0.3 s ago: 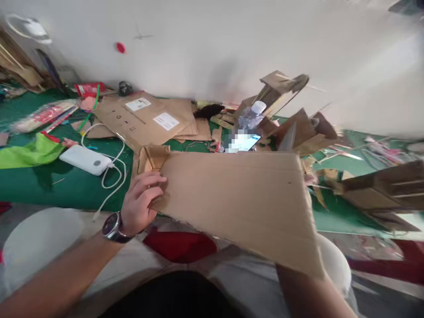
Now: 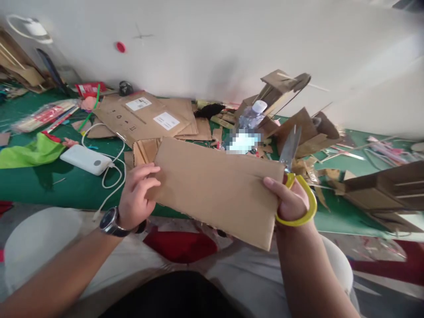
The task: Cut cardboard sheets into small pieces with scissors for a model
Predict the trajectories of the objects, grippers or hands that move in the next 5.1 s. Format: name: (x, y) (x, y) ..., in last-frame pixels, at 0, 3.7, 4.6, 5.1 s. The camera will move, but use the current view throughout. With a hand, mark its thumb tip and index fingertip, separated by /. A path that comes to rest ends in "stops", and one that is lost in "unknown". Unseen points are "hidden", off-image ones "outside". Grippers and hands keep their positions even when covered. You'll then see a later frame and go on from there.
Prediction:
rectangular cardboard sheet: (215, 190) (141, 227) (144, 230) (151, 235)
scissors with yellow and red handles: (289, 175) (210, 232) stops
left hand: (152, 188)/(159, 184) (147, 188)/(139, 200) (151, 190)/(142, 203) (155, 195)/(145, 207)
right hand: (265, 177)/(262, 171) (208, 236)/(212, 248) (207, 236)/(207, 246) (204, 237)/(199, 240)

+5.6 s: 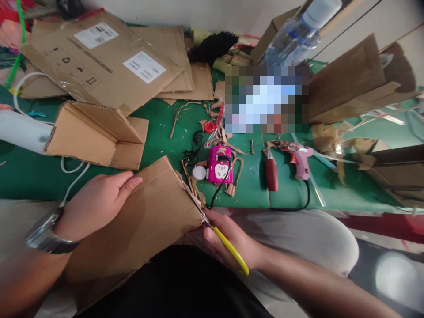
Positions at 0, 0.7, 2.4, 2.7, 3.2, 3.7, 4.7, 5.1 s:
rectangular cardboard sheet: (136, 228) (137, 227) (134, 236) (131, 240) (127, 231) (135, 228) (138, 235) (143, 240)
scissors with yellow and red handles: (208, 222) (206, 216) (211, 197) (202, 199) (205, 198) (199, 206) (193, 212) (196, 211)
left hand: (138, 180)/(129, 194) (137, 179)/(127, 194) (134, 182)/(128, 194) (129, 181)/(124, 194) (127, 177)/(122, 190) (136, 182)/(127, 194) (143, 189)/(128, 205) (147, 194)/(133, 209)
right hand: (203, 235)/(193, 234) (197, 231)/(193, 226) (194, 217)/(195, 205) (210, 210)/(173, 198) (191, 217)/(186, 201) (197, 231)/(178, 198) (178, 223)/(190, 224) (180, 222)/(191, 221)

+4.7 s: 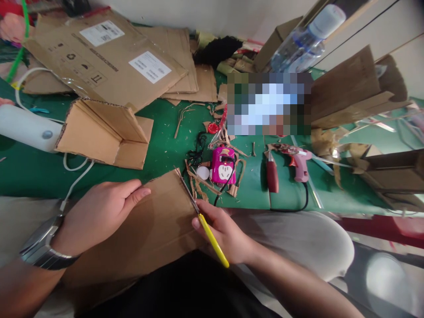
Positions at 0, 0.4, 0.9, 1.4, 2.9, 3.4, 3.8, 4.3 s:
rectangular cardboard sheet: (142, 234) (147, 240) (147, 241) (146, 227) (179, 184) (182, 207) (181, 214) (190, 213)
scissors with yellow and red handles: (198, 212) (201, 211) (199, 211) (211, 203) (226, 211) (230, 210) (220, 206) (230, 207)
small open cardboard box model: (106, 134) (106, 134) (106, 134) (106, 134) (106, 134) (120, 141) (128, 146) (137, 148)
left hand: (148, 189)/(132, 204) (152, 194)/(136, 208) (154, 197)/(138, 210) (142, 182)/(135, 193) (37, 175)/(7, 130) (129, 167)/(126, 154) (130, 172)/(130, 157) (139, 179)/(137, 154)
right hand: (184, 223)/(194, 224) (187, 222)/(195, 221) (186, 222)/(195, 226) (203, 209)/(192, 208) (198, 220)/(205, 209) (209, 214)/(209, 206) (202, 213)/(200, 205) (212, 212)/(210, 202)

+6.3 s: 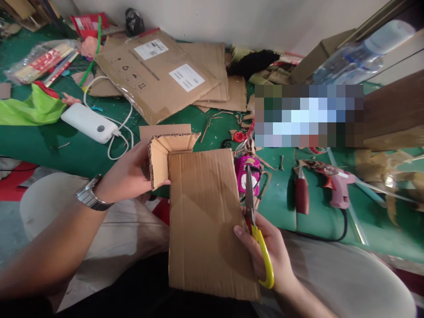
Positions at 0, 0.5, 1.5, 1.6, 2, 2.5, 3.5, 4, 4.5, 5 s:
rectangular cardboard sheet: (208, 219) (208, 219) (206, 215) (204, 215) (202, 215) (199, 214) (194, 215) (194, 214) (193, 214) (195, 211)
scissors with yellow and red handles: (252, 223) (253, 223) (251, 218) (249, 217) (245, 217) (238, 218) (227, 220) (222, 219) (222, 218) (226, 216)
left hand: (172, 177)/(171, 141) (171, 177)/(171, 142) (169, 178)/(165, 156) (168, 178)/(165, 154) (166, 178)/(167, 148) (167, 174)/(173, 150) (158, 174)/(164, 160) (157, 173)/(165, 153) stops
right hand: (233, 224)/(229, 213) (233, 223)/(230, 214) (232, 219)/(230, 209) (231, 219)/(229, 211) (227, 218)/(226, 217) (218, 223)/(232, 228) (220, 222)/(218, 200) (218, 222)/(213, 199) (220, 222)/(213, 199) (221, 217)/(219, 197)

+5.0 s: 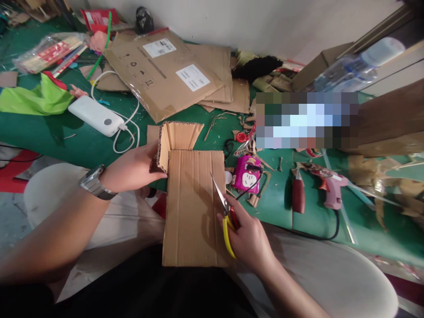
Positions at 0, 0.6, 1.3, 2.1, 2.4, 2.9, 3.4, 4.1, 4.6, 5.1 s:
scissors with yellow and red handles: (227, 212) (224, 210) (223, 210) (223, 210) (223, 207) (222, 200) (215, 194) (205, 187) (197, 184) (215, 187)
left hand: (163, 168)/(171, 148) (161, 167)/(170, 155) (161, 167)/(170, 155) (155, 175)/(159, 172) (159, 184)/(163, 174) (159, 191)/(157, 184) (160, 189)/(157, 181) (161, 187)/(166, 174) stops
right hand: (221, 213)/(220, 195) (222, 214)/(218, 193) (221, 214)/(218, 195) (221, 213)/(217, 191) (222, 214)/(218, 190) (228, 209)/(219, 185) (222, 201)/(210, 181) (218, 191)/(203, 175) (224, 189)/(208, 182) unknown

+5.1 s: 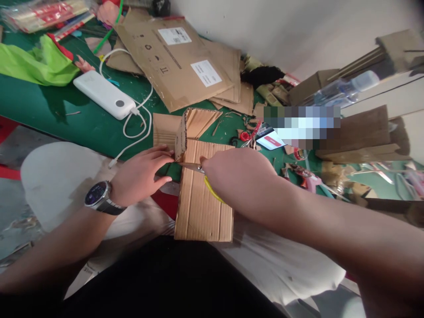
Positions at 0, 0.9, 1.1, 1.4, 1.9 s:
rectangular cardboard sheet: (206, 190) (211, 189) (225, 198) (244, 210) (253, 211)
scissors with yellow and red handles: (226, 178) (256, 184) (271, 186) (282, 185) (307, 185)
left hand: (170, 174)/(176, 162) (189, 181)/(182, 167) (203, 185)/(192, 190) (236, 191)/(224, 198) (234, 186)/(219, 207)

